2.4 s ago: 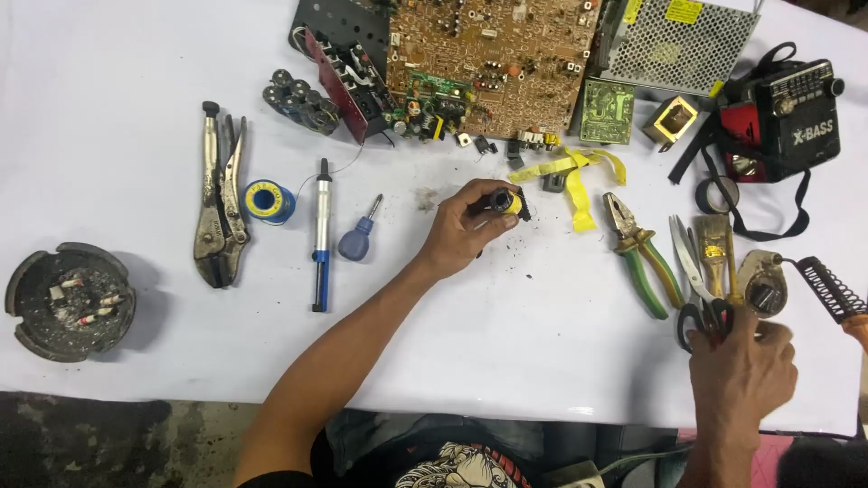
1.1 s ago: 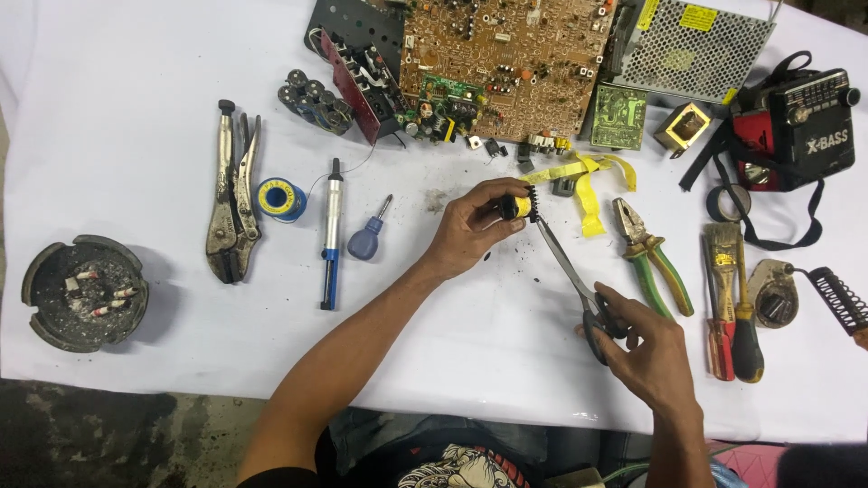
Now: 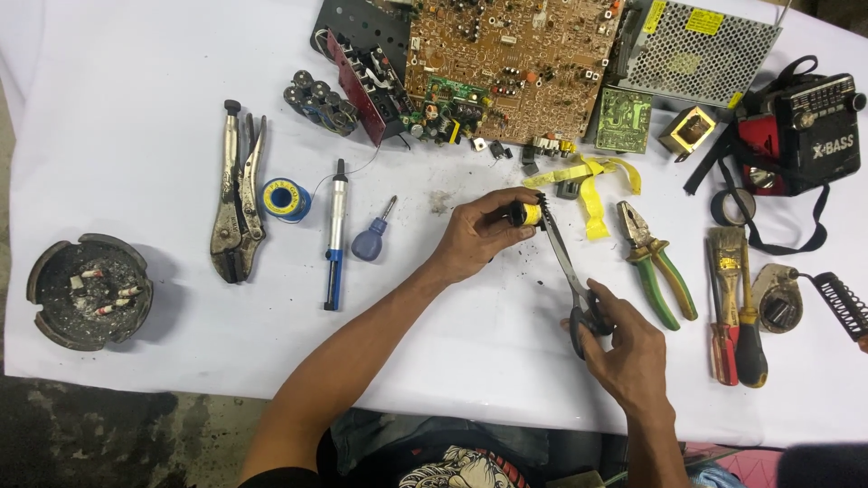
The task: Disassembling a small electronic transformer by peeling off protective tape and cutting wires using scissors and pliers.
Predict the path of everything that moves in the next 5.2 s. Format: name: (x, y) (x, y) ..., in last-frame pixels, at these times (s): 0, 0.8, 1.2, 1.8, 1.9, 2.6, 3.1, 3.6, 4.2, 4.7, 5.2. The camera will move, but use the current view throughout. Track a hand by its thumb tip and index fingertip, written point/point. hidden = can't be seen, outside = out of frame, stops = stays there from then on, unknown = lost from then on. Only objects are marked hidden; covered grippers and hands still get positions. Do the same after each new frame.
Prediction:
small black transformer with yellow tape: (529, 214) (531, 215) (530, 215) (534, 229) (533, 230) (528, 227) (529, 233) (516, 212) (532, 235) stops
dark-handled scissors: (576, 286) (577, 284) (696, 275) (720, 265) stops
left hand: (531, 233)/(535, 202) (533, 236)/(538, 203) (531, 234)/(535, 203) (537, 249)/(543, 216) (536, 250)/(542, 216) (531, 240)/(534, 213) (531, 247)/(526, 214) (524, 227)/(515, 193) (530, 245)/(541, 222) (532, 250)/(536, 222) (528, 253)/(528, 216)
right hand: (577, 329)/(592, 283) (574, 326)/(594, 279) (680, 306)/(721, 271) (542, 255)/(565, 224) (556, 235)/(561, 229) (600, 212)/(591, 219) (650, 203)/(638, 204) (723, 208)/(706, 217) (605, 224)/(613, 188) (579, 221)/(576, 231) (686, 208)/(678, 214)

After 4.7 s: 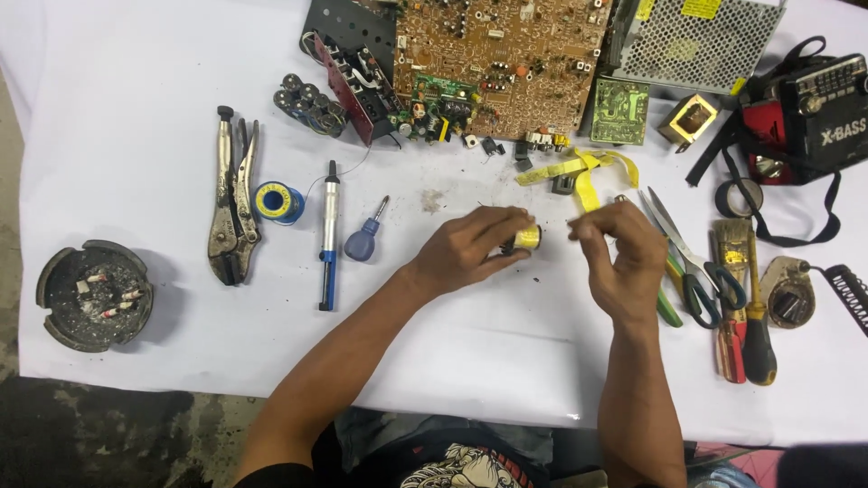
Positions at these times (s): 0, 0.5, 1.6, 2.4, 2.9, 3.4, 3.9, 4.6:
small black transformer with yellow tape: (525, 237) (521, 235) (498, 203) (521, 205) (530, 213) (531, 214) (534, 224) (530, 222)
left hand: (529, 250)/(531, 222) (525, 254)/(523, 217) (509, 230)/(493, 180) (504, 213)/(517, 189) (514, 221)/(526, 196) (513, 226)/(531, 197) (524, 234)/(541, 208) (523, 234)/(537, 211)
right hand: (575, 220)/(573, 230) (689, 205)/(681, 211) (548, 238)/(533, 247) (575, 233)/(566, 204) (550, 217)/(550, 218) (559, 224)/(559, 224) stops

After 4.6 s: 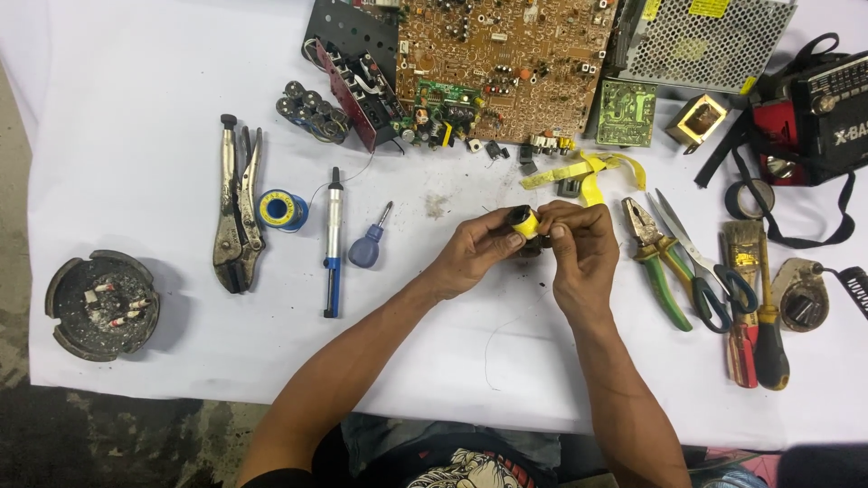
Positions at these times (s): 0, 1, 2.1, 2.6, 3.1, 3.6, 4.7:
small black transformer with yellow tape: (526, 225) (521, 217) (490, 200) (467, 181) (503, 206) (525, 209) (508, 199)
left hand: (520, 236)/(534, 213) (519, 232)/(528, 199) (497, 211)/(501, 182) (473, 196)/(473, 167) (508, 225)/(508, 190) (516, 229)/(516, 203) (506, 216)/(504, 182)
right hand: (555, 222)/(557, 228) (541, 223)/(544, 224) (583, 238)/(584, 238) (630, 283)/(614, 284) (520, 222)/(525, 213) (544, 203)/(541, 208) (523, 226)/(509, 213)

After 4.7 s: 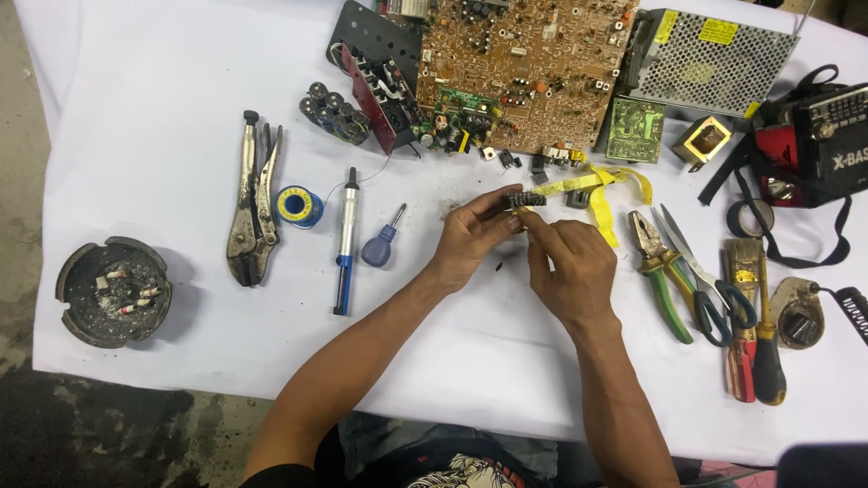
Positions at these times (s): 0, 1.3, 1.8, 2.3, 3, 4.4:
dark-handled scissors: (705, 278) (709, 281) (712, 286) (570, 319) (554, 278) (553, 280)
left hand: (521, 220)/(519, 188) (508, 213)/(511, 184) (503, 214)/(512, 183) (505, 215)/(505, 189) (509, 219)/(507, 187) (513, 222)/(512, 193)
right hand: (538, 230)/(525, 217) (717, 308)/(732, 284) (728, 329)/(742, 289) (563, 366)/(573, 308) (561, 325)/(568, 278) (540, 314)/(565, 282)

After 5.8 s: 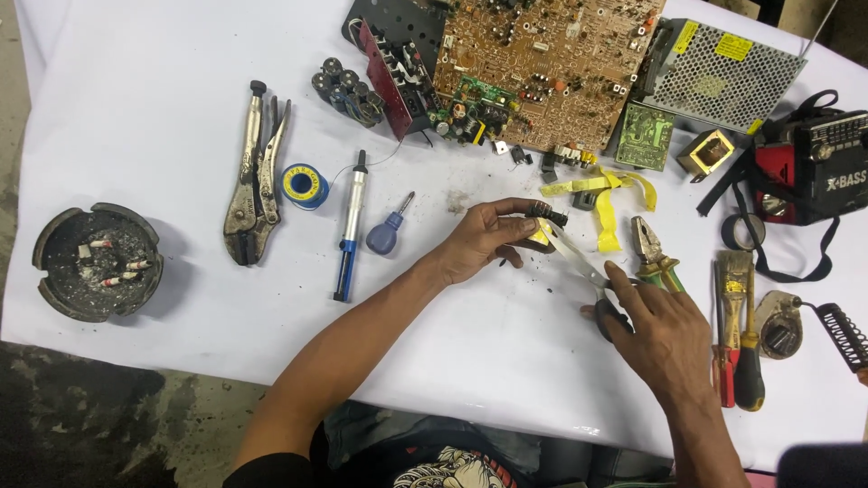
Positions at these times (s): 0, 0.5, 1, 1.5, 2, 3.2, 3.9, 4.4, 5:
small black transformer with yellow tape: (545, 225) (546, 225) (548, 231) (541, 216) (537, 212) (523, 194) stops
dark-handled scissors: (594, 278) (594, 274) (590, 276) (689, 275) (725, 285) stops
loose strip of yellow tape: (604, 184) (604, 184) (604, 184) (604, 184) (604, 184) (618, 204) (613, 201) (582, 269) (585, 275)
left hand: (533, 229)/(544, 209) (534, 228)/(547, 207) (541, 233)/(550, 209) (532, 220)/(543, 196) (531, 230)/(530, 196) (525, 208)/(518, 179) stops
right hand: (604, 305)/(611, 269) (595, 299)/(604, 264) (592, 308)/(594, 273) (663, 313)/(704, 258) (738, 306)/(759, 263) (594, 257)/(633, 185) (636, 187)/(630, 170) (610, 276)/(607, 255) (593, 284)/(586, 258)

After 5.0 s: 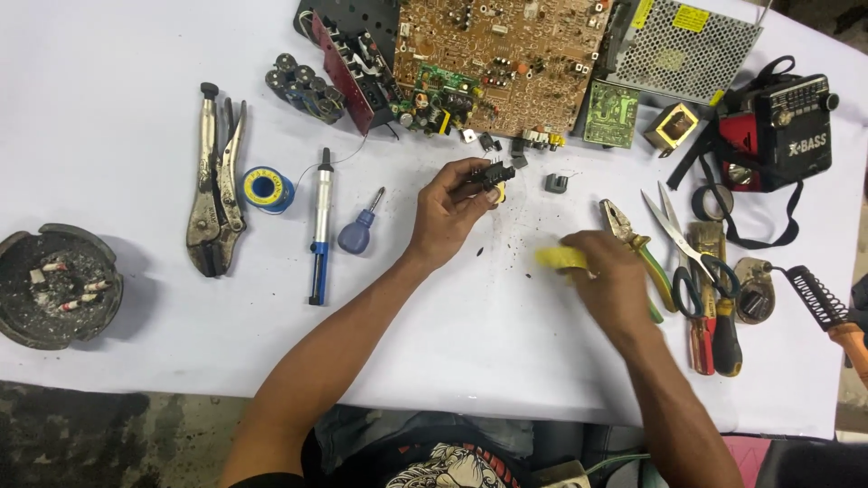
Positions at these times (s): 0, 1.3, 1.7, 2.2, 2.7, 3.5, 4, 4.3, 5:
small black transformer with yellow tape: (495, 179) (495, 180) (494, 179) (496, 180) (500, 183) (503, 182) (524, 182) (519, 156) (382, 9)
loose strip of yellow tape: (562, 258) (596, 188) stops
left hand: (494, 194)/(488, 165) (495, 194)/(489, 165) (495, 194)/(488, 163) (496, 195)/(490, 166) (499, 201)/(496, 167) (507, 204)/(492, 173) (508, 202)/(493, 170) (484, 193)/(467, 164) (531, 256)/(517, 250)
right hand: (571, 266)/(562, 241) (545, 233)/(543, 228) (561, 247)/(555, 241) (640, 198)/(640, 192) (575, 192)/(574, 158) (517, 217)/(508, 173) (541, 184)/(530, 156) (530, 164)/(532, 132) outside

